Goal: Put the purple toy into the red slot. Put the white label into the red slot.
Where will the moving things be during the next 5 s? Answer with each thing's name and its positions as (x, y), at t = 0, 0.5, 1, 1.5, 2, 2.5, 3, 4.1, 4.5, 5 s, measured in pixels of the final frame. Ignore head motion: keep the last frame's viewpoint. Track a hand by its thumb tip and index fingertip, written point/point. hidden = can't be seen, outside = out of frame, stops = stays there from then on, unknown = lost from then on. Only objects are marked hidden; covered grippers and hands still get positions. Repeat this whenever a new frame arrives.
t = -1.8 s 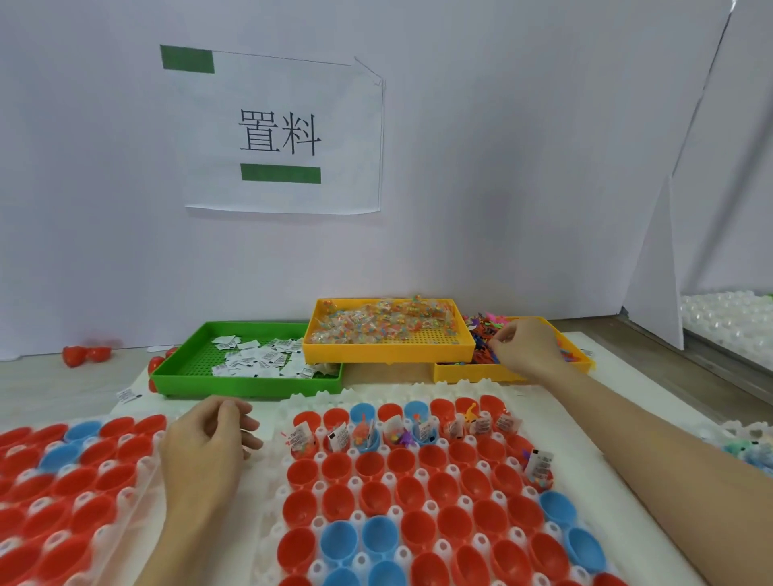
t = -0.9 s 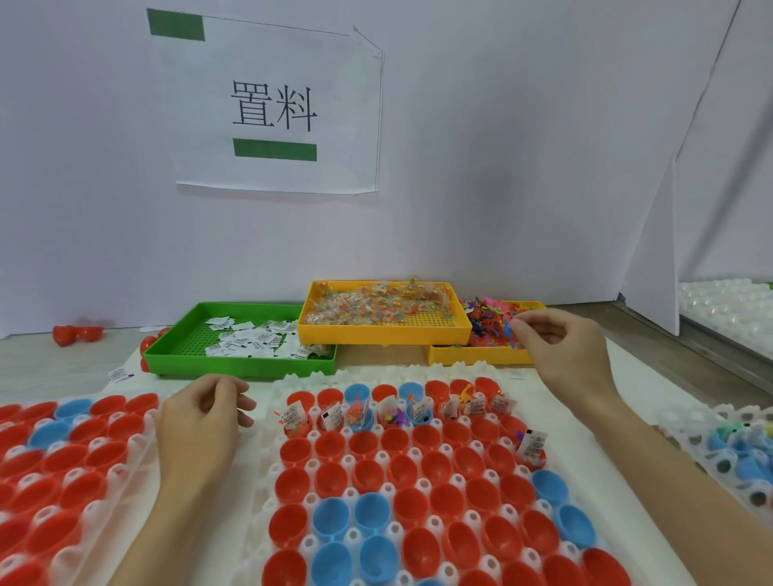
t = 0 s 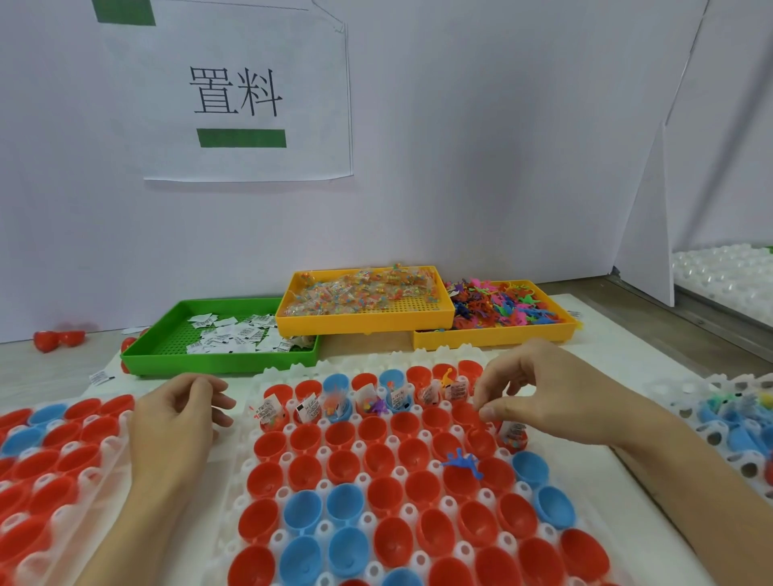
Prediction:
small blue plastic toy: (463, 463) (463, 463) (477, 470) (470, 447) (464, 425) (442, 442) stops
right hand: (474, 411)/(472, 414) (463, 406)/(455, 407) (432, 453)/(432, 455) unknown

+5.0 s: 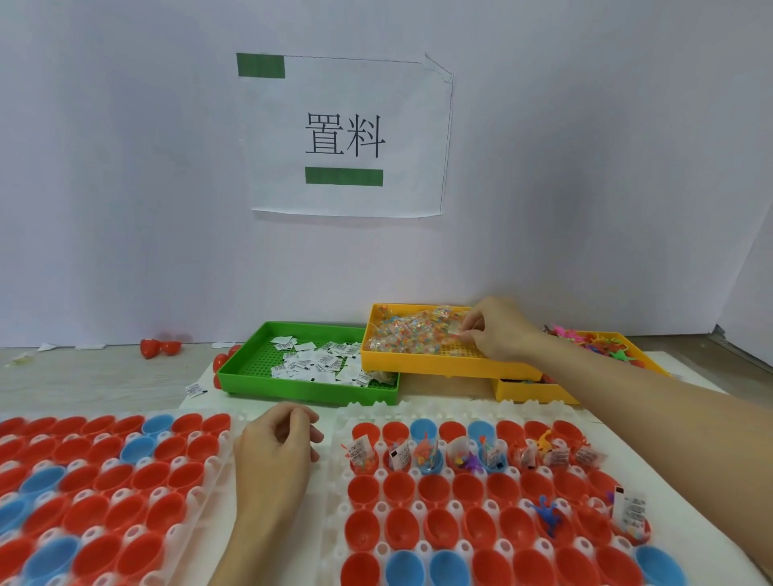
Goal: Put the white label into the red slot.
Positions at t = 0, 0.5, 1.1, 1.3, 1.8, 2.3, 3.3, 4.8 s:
small clear packet with colored pieces: hidden (488, 327) (512, 337) (538, 378) (544, 420) (572, 450) (582, 495) (589, 518)
left hand: (297, 416)/(321, 422) (298, 416)/(321, 423) (298, 413)/(323, 417) (313, 393)/(337, 389) (576, 440)/(534, 412) (552, 463)/(555, 462) (553, 478)/(574, 489) (563, 487)/(583, 496)
right hand: (461, 332)/(461, 335) (498, 325)/(491, 332) (526, 325)/(513, 327) (552, 363)/(542, 358) (557, 411)/(551, 402) (595, 433)/(591, 433) (600, 490)/(594, 493) (607, 504)/(599, 512)

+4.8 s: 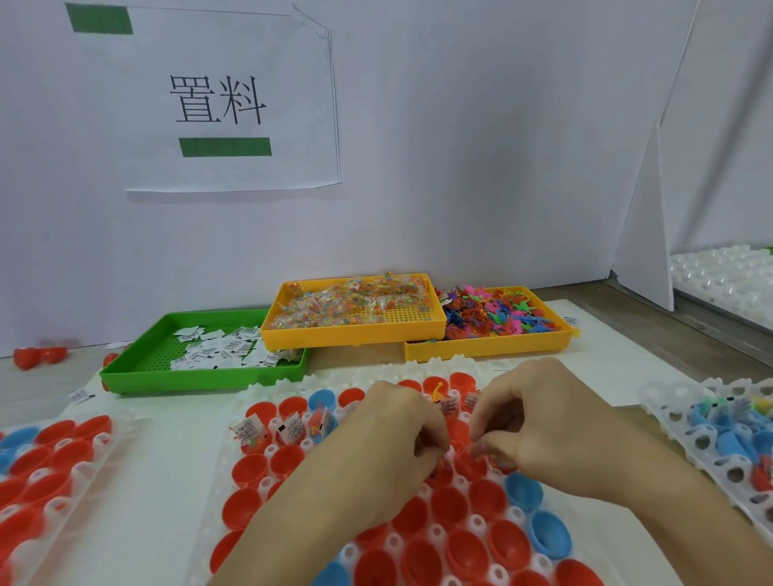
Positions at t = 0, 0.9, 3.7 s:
left hand: (441, 433)/(459, 438) (457, 437)/(461, 443) (440, 439)/(451, 429)
right hand: (480, 441)/(468, 450) (473, 447)/(458, 457) (463, 427)/(459, 437)

